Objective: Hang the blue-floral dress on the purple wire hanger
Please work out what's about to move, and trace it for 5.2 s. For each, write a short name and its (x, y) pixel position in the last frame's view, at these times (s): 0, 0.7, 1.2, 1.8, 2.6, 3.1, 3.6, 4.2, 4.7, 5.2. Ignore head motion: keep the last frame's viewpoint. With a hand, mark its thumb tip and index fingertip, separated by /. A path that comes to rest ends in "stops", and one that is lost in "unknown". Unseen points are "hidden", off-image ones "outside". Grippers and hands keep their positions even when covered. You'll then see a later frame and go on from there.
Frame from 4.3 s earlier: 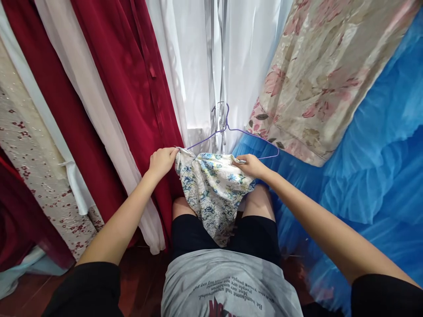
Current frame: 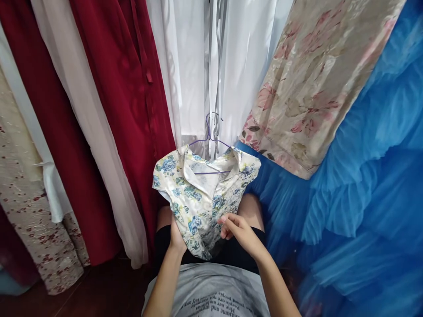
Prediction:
blue-floral dress: (204, 199) (210, 191) (211, 188) (212, 192) (212, 194) (209, 182) (225, 211) (220, 241) (242, 228) (219, 198)
left hand: (189, 205)/(199, 199) (220, 218)/(227, 212) (223, 210)/(228, 209) (218, 153)/(220, 151) (211, 154)/(222, 146) (161, 152)/(158, 149) (196, 201)/(195, 202) (221, 214)/(225, 206) (207, 223)/(202, 227) (201, 187)/(202, 180)
right hand: (221, 215)/(220, 225) (219, 213)/(226, 225) (219, 216)/(220, 221) (221, 205)/(225, 215) (214, 154)/(213, 162) (210, 181)/(211, 188) (256, 203)/(253, 209) (223, 226)/(221, 230) (283, 196)/(284, 183) (230, 153)/(230, 153)

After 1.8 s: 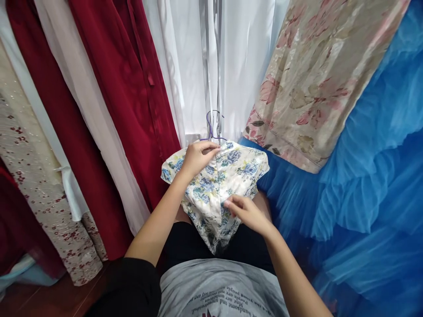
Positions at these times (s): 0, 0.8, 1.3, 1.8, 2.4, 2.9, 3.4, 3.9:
blue-floral dress: (215, 189) (214, 191) (213, 180) (230, 207) (225, 237) (247, 223) (223, 195) (220, 193)
left hand: (219, 150)/(221, 148) (213, 152)/(223, 143) (165, 152)/(161, 149) (201, 198)/(201, 200) (225, 211)/(229, 202) (212, 219)/(208, 223) (203, 185)/(205, 178) (184, 186)/(178, 192)
right hand: (224, 202)/(229, 211) (215, 151)/(215, 159) (213, 178)/(215, 185) (261, 198)/(258, 205) (226, 222)/(225, 226) (287, 191)/(289, 178) (232, 149)/(233, 149) (236, 149)/(237, 149)

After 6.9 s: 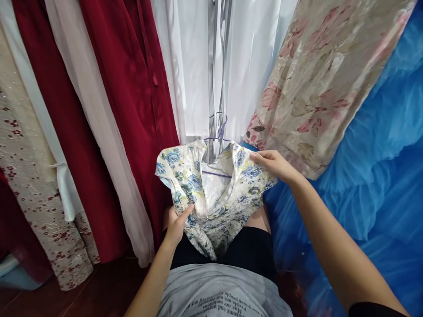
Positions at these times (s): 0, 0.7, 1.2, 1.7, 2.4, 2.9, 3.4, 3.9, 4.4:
blue-floral dress: (215, 195) (218, 191) (221, 190) (222, 187) (224, 191) (220, 188) (235, 193) (234, 220) (247, 238)
purple wire hanger: (219, 155) (227, 152) stops
left hand: (192, 205)/(191, 199) (209, 222)/(209, 216) (201, 217)/(195, 209) (226, 225)/(226, 229) (219, 180)/(220, 168) (187, 136)/(190, 141) (205, 191)/(205, 191) (236, 189)/(240, 186) (220, 228)/(210, 226)
right hand: (251, 156)/(254, 162) (218, 214)/(222, 226) (224, 216)/(224, 227) (227, 209)/(225, 218) (231, 159)/(227, 165) (223, 176)/(222, 183) (258, 191)/(257, 197) (240, 187)/(224, 192) (273, 248)/(275, 243)

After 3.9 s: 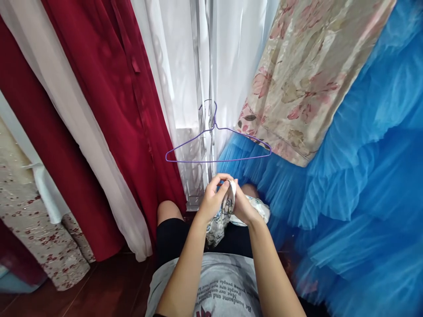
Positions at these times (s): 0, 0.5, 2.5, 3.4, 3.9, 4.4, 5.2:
blue-floral dress: (226, 211) (238, 227) (212, 182) hidden hidden (196, 187) (200, 186)
purple wire hanger: (217, 145) (217, 145) (212, 137) hidden hidden (198, 141) (198, 141)
left hand: (227, 180)/(231, 177) (212, 219)/(203, 218) (169, 152)/(170, 151) unknown
right hand: (231, 178)/(215, 184) (262, 237)/(265, 230) (266, 139)/(253, 149) (273, 254)/(230, 197) (243, 232)/(227, 219) (231, 211)/(225, 218) (211, 197)/(215, 207)

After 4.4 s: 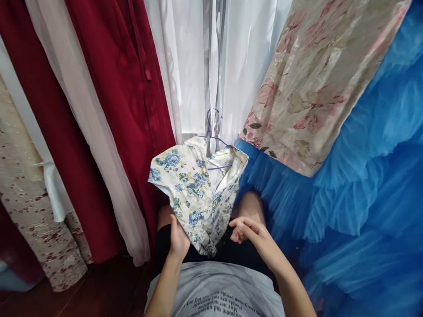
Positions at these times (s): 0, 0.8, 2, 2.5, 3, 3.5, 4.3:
blue-floral dress: (200, 192) (204, 192) (206, 184) (205, 191) (202, 185) (214, 185) (220, 222)
left hand: (189, 214)/(191, 206) (200, 223)/(199, 218) (216, 219)/(214, 225) (198, 166)/(197, 154) (169, 133)/(170, 133) (174, 181)/(174, 182) (224, 189)/(224, 189)
right hand: (235, 219)/(229, 226) (215, 203)/(218, 214) (209, 148)/(212, 158) (210, 151)/(211, 161) (204, 171)/(207, 178) (222, 186)/(222, 192) (224, 202)/(212, 207)

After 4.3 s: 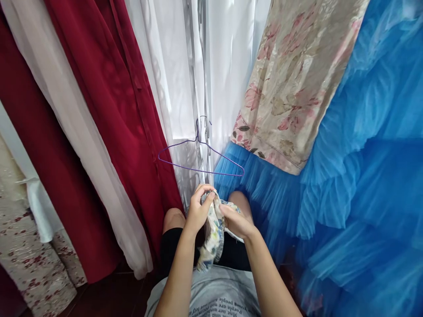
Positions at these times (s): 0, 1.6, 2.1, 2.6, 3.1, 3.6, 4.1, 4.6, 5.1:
blue-floral dress: (213, 227) (205, 192) (205, 191) (204, 199) (205, 185) (142, 247) (209, 185) (212, 195) (209, 192)
purple wire hanger: (200, 157) (198, 150) (199, 149) (198, 153) (186, 142) (149, 186) (227, 143) (212, 157) (211, 158)
left hand: (215, 194)/(216, 194) (161, 158)/(165, 160) (164, 153)/(168, 153) (176, 148)/(172, 155) (173, 144)/(167, 152) (180, 131)/(185, 161) (173, 161)/(188, 161) (204, 211)/(200, 206) (205, 220)/(200, 212)
right hand: (216, 207)/(205, 212) (222, 156)/(220, 156) (221, 156)/(220, 155) (239, 150)/(233, 158) (236, 132)/(225, 145) (207, 188)/(200, 154) (258, 157)/(262, 155) (255, 175)/(257, 156) (216, 199)/(218, 212)

